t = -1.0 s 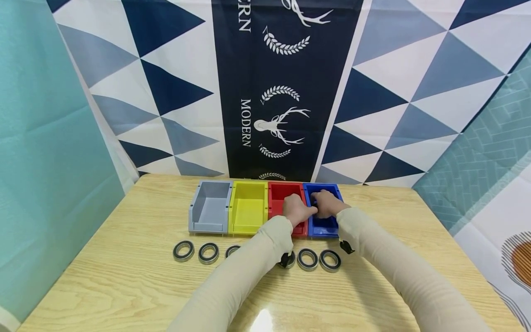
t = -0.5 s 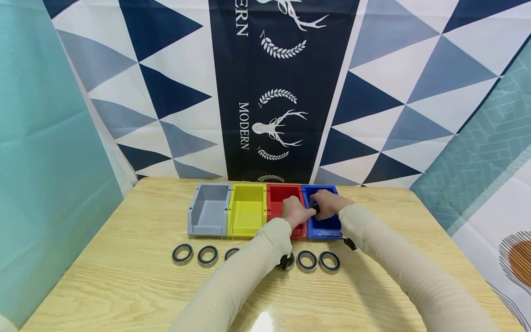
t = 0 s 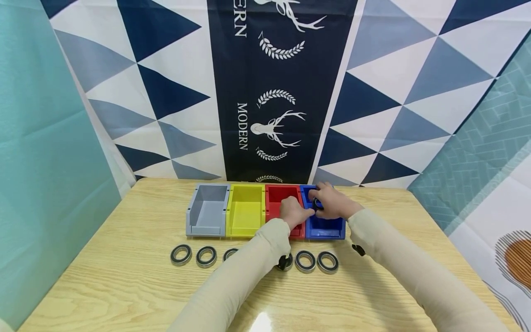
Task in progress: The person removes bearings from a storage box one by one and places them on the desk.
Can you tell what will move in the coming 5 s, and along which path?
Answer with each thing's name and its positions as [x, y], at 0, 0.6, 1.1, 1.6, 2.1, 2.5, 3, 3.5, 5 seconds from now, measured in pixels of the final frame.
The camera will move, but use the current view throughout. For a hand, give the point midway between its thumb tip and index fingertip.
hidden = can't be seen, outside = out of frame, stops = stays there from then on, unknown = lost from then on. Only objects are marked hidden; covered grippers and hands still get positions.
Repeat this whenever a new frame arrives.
black and silver ring bearing: [319, 203] [324, 204] [332, 217] [344, 236] [352, 255] [352, 262] stops
left hand: [316, 211] [317, 211] [317, 211] [316, 212] [316, 212] [317, 211] [315, 211] [260, 219] [254, 231]
right hand: [322, 207] [325, 204] [334, 218] [344, 238] [353, 255] [353, 263] [350, 263] [354, 253] [290, 229]

